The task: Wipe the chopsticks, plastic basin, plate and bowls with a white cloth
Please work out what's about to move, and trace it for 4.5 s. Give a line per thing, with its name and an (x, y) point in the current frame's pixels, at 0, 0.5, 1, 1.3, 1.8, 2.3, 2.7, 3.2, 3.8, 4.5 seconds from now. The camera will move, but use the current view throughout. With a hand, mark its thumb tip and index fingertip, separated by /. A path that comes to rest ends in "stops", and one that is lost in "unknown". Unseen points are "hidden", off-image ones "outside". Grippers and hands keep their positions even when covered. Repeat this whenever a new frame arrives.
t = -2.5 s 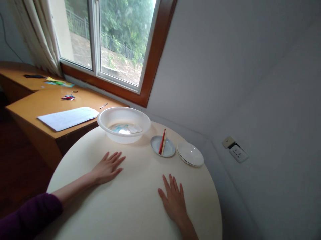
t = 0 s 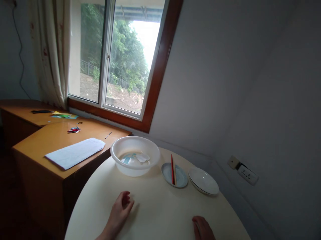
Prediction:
translucent white plastic basin: (135, 155) (135, 155) (135, 170) (141, 190) (157, 208) (158, 222) (159, 228) (159, 228) (160, 230) (161, 227)
white cloth: (143, 158) (143, 158) (146, 168) (154, 196) (149, 202) (163, 171) (160, 239) (163, 174) (160, 172) (133, 229)
left hand: (135, 198)/(130, 195) (130, 155)/(124, 162) (117, 187)/(118, 179) (112, 211)/(112, 206) outside/(124, 216) outside/(123, 235) outside/(124, 235) outside/(124, 238) outside/(122, 230) outside
right hand: (194, 224)/(191, 221) (194, 222)/(189, 222) (205, 223)/(200, 216) (181, 222)/(171, 219) (149, 233)/(144, 239) (170, 176)/(163, 175) outside (176, 179)/(175, 173) (154, 193)/(146, 183) (139, 232)/(129, 228)

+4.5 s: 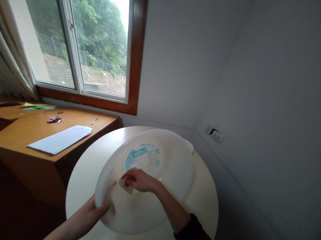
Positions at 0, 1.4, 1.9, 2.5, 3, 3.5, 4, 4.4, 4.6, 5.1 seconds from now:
translucent white plastic basin: (144, 176) (141, 175) (142, 176) (143, 175) (139, 174) (142, 172) (143, 175) (150, 182) stops
white cloth: (126, 184) (153, 190) (144, 138) (147, 192) (126, 201) (154, 138) (155, 203) (119, 186) (124, 154) (150, 141)
left hand: (111, 198)/(117, 192) (110, 196)/(114, 186) (110, 198)/(114, 185) (112, 195)/(108, 179) (113, 192)/(114, 184) (115, 188)/(117, 179) (114, 186)/(115, 177) (121, 184)/(125, 180) (121, 186)/(121, 180) (123, 190)/(120, 180)
right hand: (129, 182)/(120, 181) (156, 185)/(154, 186) (145, 139)/(146, 134) (152, 194)/(151, 195) (131, 209)/(126, 200) (161, 144)/(151, 138) (156, 221)/(150, 204) (118, 206)/(106, 190) (126, 164)/(123, 150) (156, 144)/(158, 140)

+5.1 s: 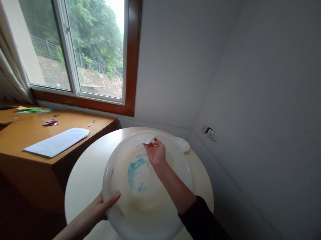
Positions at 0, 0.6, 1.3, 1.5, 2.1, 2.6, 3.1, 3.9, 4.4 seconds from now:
translucent white plastic basin: (147, 181) (152, 182) (136, 177) (133, 176) (132, 174) (134, 173) (136, 173) (116, 175) (115, 174)
white cloth: (146, 141) (135, 147) (165, 155) (166, 168) (165, 174) (153, 196) (138, 209) (110, 206) (111, 201)
left hand: (121, 188)/(118, 180) (122, 195)/(121, 187) (109, 193)/(105, 181) (107, 193)/(104, 182) (105, 197)/(102, 184) (106, 199)/(103, 187) (107, 197)/(106, 192) unknown
right hand: (152, 143)/(155, 139) (132, 146)/(134, 151) (166, 155)/(166, 154) (168, 167)/(165, 167) (166, 175)/(162, 175) (156, 189)/(151, 186) (137, 230)/(134, 211) (114, 225)/(121, 217) (114, 217)/(122, 208)

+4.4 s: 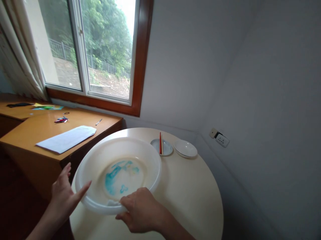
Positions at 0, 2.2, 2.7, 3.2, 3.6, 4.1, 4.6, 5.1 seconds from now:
translucent white plastic basin: (119, 175) (119, 176) (119, 171) (119, 169) (119, 168) (118, 165) stops
white cloth: (114, 203) hidden hidden (114, 196) (113, 194) (112, 191) (114, 189) (114, 189)
right hand: (117, 221)/(125, 212) (124, 223)/(132, 205) (125, 211)/(130, 198) (148, 175)/(147, 185) (144, 179)/(143, 187) (143, 176)/(142, 183) (138, 176)/(138, 184) (138, 179)/(136, 186)

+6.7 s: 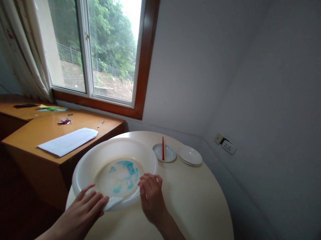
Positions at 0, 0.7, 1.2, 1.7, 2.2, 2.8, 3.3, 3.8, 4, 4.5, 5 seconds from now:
translucent white plastic basin: (115, 174) (117, 174) (116, 174) (119, 174) (123, 175) (124, 174) (124, 174) (122, 172) (122, 172) (122, 172) (125, 169)
white cloth: (112, 203) (114, 204) (113, 204) (111, 204) (111, 202) (93, 173) (76, 171) (97, 231) (115, 232) (165, 216) (184, 181)
left hand: (101, 204)/(111, 201) (100, 204)/(110, 203) (95, 206)/(108, 204) (95, 204)/(107, 203) (95, 201)/(106, 201) (84, 178)/(93, 173) (71, 167)/(75, 173) (95, 212)/(110, 208) (105, 210)/(117, 214) (105, 200)/(108, 191) (104, 173)/(99, 183)
right hand: (144, 185)/(138, 187) (145, 190)/(138, 189) (147, 190)/(143, 195) (145, 192)/(140, 198) (151, 188)/(148, 193) (147, 196)/(143, 202) (147, 193)/(143, 200) outside/(117, 205) outside/(128, 218) (170, 207)/(168, 203) (183, 180)/(184, 177)

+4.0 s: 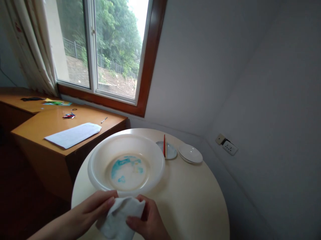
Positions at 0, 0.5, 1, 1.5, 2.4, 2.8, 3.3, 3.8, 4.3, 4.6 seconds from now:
translucent white plastic basin: (126, 165) (126, 165) (130, 162) (134, 160) (116, 142) (115, 130) (124, 131) (123, 136) (120, 149) (117, 153)
white cloth: (120, 217) (166, 207) (185, 176) (116, 170) (119, 172) (120, 172) (113, 166) (110, 164) (136, 128) (164, 129)
left hand: (111, 197)/(122, 202) (109, 190)/(112, 182) (110, 164)/(105, 173) (103, 167)/(101, 175) (66, 150)/(78, 146) (74, 151)/(92, 161) (88, 162)/(96, 165) (104, 159)/(96, 170) (80, 158)/(89, 173) (68, 162)/(81, 156)
right hand: (128, 225)/(131, 207) (171, 199)/(169, 196) (184, 175)/(185, 173) (118, 176)/(109, 163) (159, 145)/(148, 145) (126, 187)/(121, 173) (121, 189)/(99, 170) (95, 211)/(81, 189) (140, 136)/(137, 121) (162, 133)/(162, 127)

